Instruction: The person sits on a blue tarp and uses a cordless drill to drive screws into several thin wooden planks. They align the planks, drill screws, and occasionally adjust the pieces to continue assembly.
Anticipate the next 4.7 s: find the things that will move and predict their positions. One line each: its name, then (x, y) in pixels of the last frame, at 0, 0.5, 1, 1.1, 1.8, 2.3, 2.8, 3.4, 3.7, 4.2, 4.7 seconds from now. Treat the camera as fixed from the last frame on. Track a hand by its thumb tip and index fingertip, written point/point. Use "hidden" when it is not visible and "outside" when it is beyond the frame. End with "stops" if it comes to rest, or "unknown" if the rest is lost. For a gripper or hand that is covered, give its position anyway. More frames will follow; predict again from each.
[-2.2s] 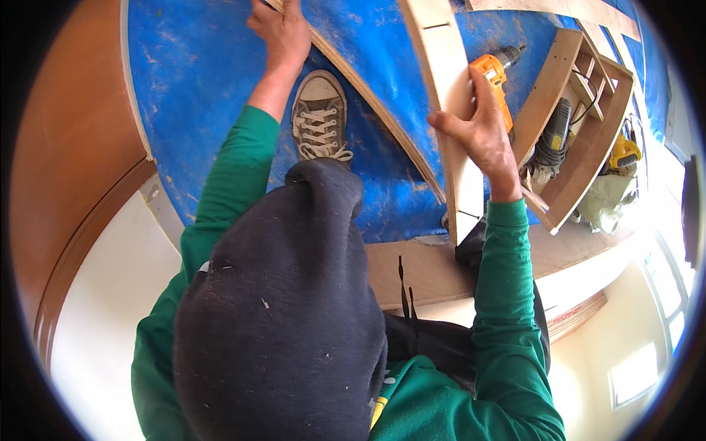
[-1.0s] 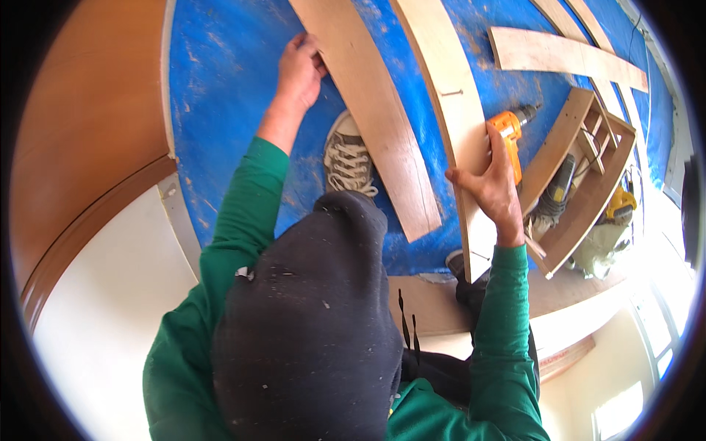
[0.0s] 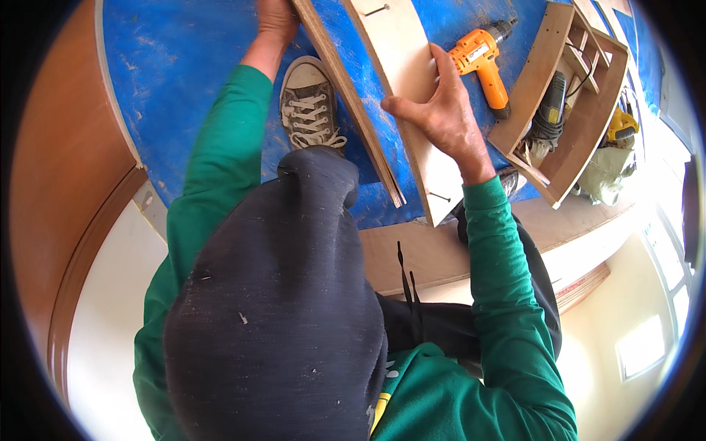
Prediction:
thin plywood plank with protruding screws: (405, 55) (377, 23) (364, 8) (364, 7) (353, 21) (358, 36) (358, 55) (329, 33) (321, 37) (359, 33) (394, 8)
double-layer plywood plank: (320, 39) (327, 32) (312, 5) (311, 5) (319, 26) (323, 40) (334, 42) (350, 46) (360, 49) (360, 49) (408, 40)
left hand: outside outside outside outside outside outside outside (354, 118)/(429, 121) (360, 98)/(432, 96) (348, 51)/(425, 32) (365, 34)/outside
right hand: (385, 102)/(427, 48) (376, 98)/(423, 42) (365, 97)/(418, 44) (366, 97)/(419, 44) (364, 111)/(415, 54) (357, 112)/(406, 57) (395, 182)/(404, 159) (397, 178)/(417, 151) (423, 154)/(438, 126) (406, 161)/(446, 150) (461, 136)/(484, 127)

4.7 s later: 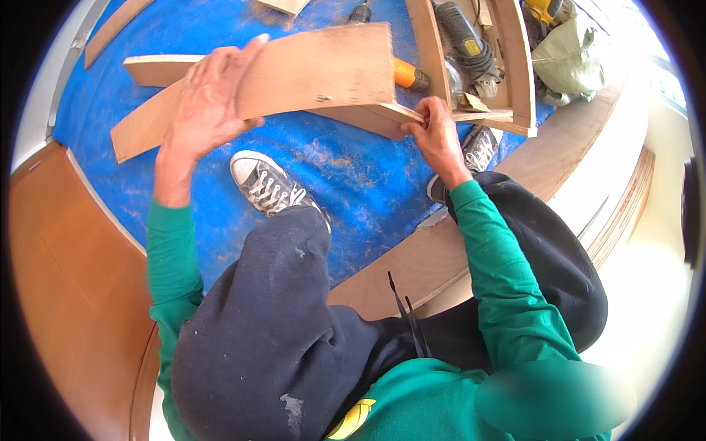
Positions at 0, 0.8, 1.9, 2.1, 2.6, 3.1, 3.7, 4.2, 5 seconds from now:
thin plywood plank with protruding screws: (252, 84) (214, 171) stops
double-layer plywood plank: (276, 99) (265, 73) (260, 100) (260, 103) (261, 96) (256, 108) (262, 113) (261, 104) (256, 94)
left hand: (249, 117)/(261, 39) (291, 131)/(297, 78) (310, 127)/(313, 104) (308, 128)/(310, 106) (310, 126)/(315, 102) (302, 131)/(308, 117) (300, 140)/(311, 125) (307, 128)/(318, 111) (364, 147)/(366, 122)
right hand: (403, 131)/(418, 108) (399, 105)/(400, 105) outside outside outside outside outside outside outside

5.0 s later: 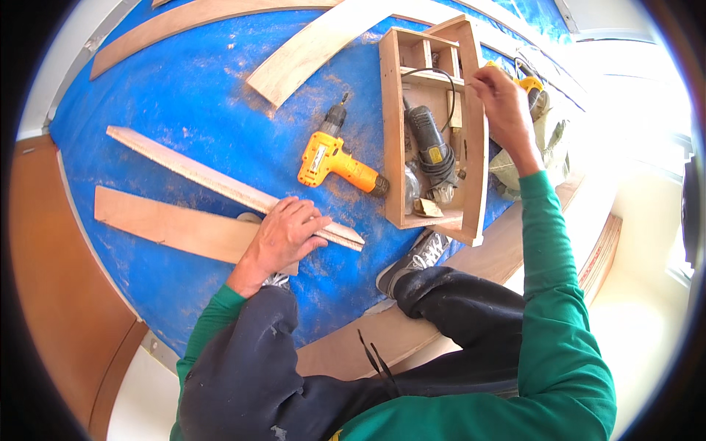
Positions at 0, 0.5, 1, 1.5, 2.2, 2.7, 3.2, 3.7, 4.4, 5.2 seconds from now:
double-layer plywood plank: (232, 190) (237, 191) (238, 190) (226, 191) (225, 192) (230, 191) (227, 189) (213, 184) stops
wooden toolbox with handle: (432, 130) (432, 130) (432, 130) (432, 130) (431, 129) (410, 127) (415, 139) stops
right hand: (475, 79)/(476, 76) (489, 32)/(487, 28) (444, 48)/(442, 44) (444, 71)/(446, 73) (456, 99)/(462, 102) (446, 120)/(451, 102) (384, 105)/(381, 103) (390, 91)/(385, 86) (393, 97)/(387, 94) (395, 99)/(395, 102)

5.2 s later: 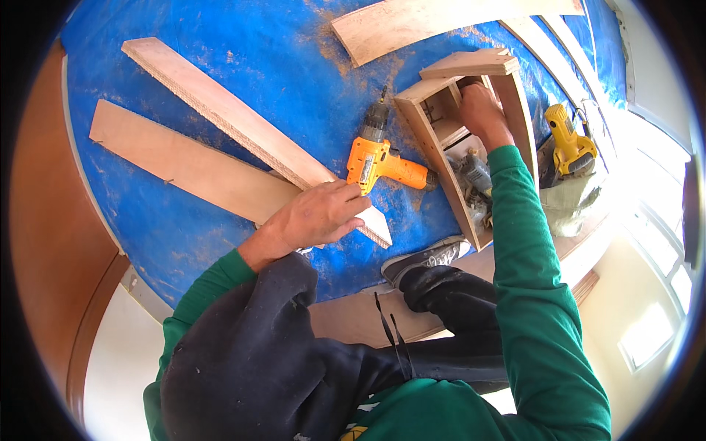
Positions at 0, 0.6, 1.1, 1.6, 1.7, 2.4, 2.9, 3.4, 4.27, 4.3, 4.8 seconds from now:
double-layer plywood plank: (254, 130) (258, 134) (255, 139) (246, 134) (242, 136) (268, 163) (274, 163) (272, 155) (307, 163) stops
orange cordless drill: (374, 161) (374, 161) (374, 161) (374, 161) (374, 161) (374, 161) (375, 144) (404, 191) (456, 242) (455, 241) (444, 233)
small dark screw: hidden hidden hidden hidden hidden (359, 146) hidden hidden hidden hidden (391, 183)
left hand: (356, 224)/(366, 205) (365, 216)/(370, 194) (365, 214)/(370, 189) (372, 200)/(373, 176) (373, 189)/(369, 166) (347, 151)/(351, 145) (265, 105)/(256, 104) (261, 104)/(258, 109) (377, 187)/(378, 183) stops
right hand: (467, 99)/(464, 101) (467, 87)/(466, 85) (471, 83)/(471, 82) (474, 86)/(475, 81) (474, 89)/(474, 86) (367, 162)/(371, 144) (402, 172)/(409, 156) (389, 223)/(400, 204) (430, 262)/(436, 246) (429, 261)/(435, 246) (421, 254)/(425, 238)

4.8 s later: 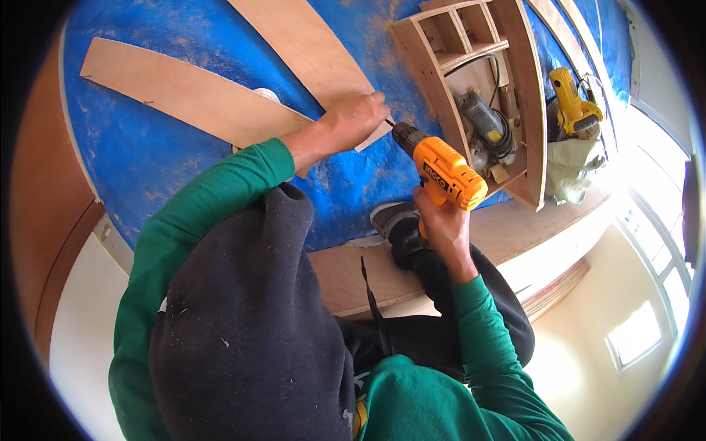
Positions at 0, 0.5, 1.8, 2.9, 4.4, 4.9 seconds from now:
double-layer plywood plank: (298, 39) (298, 39) (298, 39) (298, 39) (281, 64) (282, 67)
orange cordless drill: (443, 170) (444, 168) (426, 169) (421, 173) (413, 178) (416, 170)
small dark screw: (386, 119) (382, 118) (373, 132) (373, 133) (367, 130) (367, 130)
left hand: (371, 118)/(373, 118) (372, 116)/(388, 105) (374, 131)/(397, 115) (375, 128)/(399, 114) (326, 114)/(379, 86) (324, 113)/(375, 85)
right hand: (417, 191)/(423, 175) (416, 189)/(421, 175) (411, 192)/(413, 171) (406, 191)/(408, 172) (406, 197)/(410, 176) (409, 191)/(412, 169)

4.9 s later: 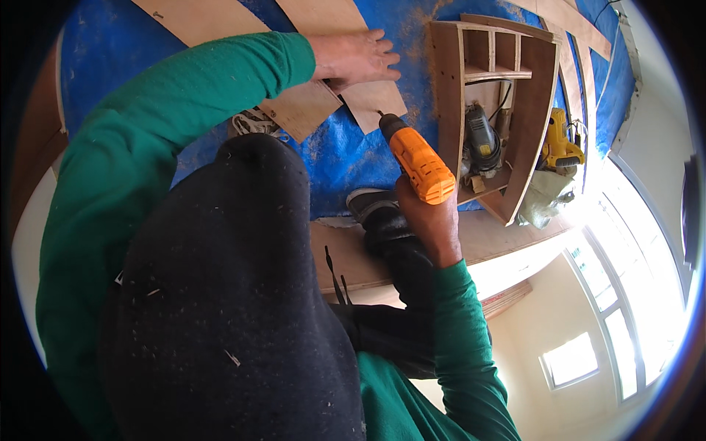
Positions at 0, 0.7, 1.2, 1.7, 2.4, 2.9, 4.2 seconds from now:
double-layer plywood plank: (331, 22) (336, 18) (335, 10) outside outside outside (331, 9)
orange cordless drill: (418, 162) (397, 168) (394, 177) (445, 207) (430, 199) (419, 200) (339, 219)
left hand: (329, 83)/(389, 71) (329, 84)/(391, 71) (363, 85)/(386, 74) (343, 60)/(360, 64) (367, 73)/(381, 56) (377, 81)/(375, 56) (359, 61)/(364, 36)
right hand: (403, 180)/(408, 160) (392, 177)/(412, 167) (392, 187)/(413, 175) (420, 226)/(423, 206) (407, 213)/(414, 182) (399, 214)/(404, 189) (356, 243)/(362, 227)

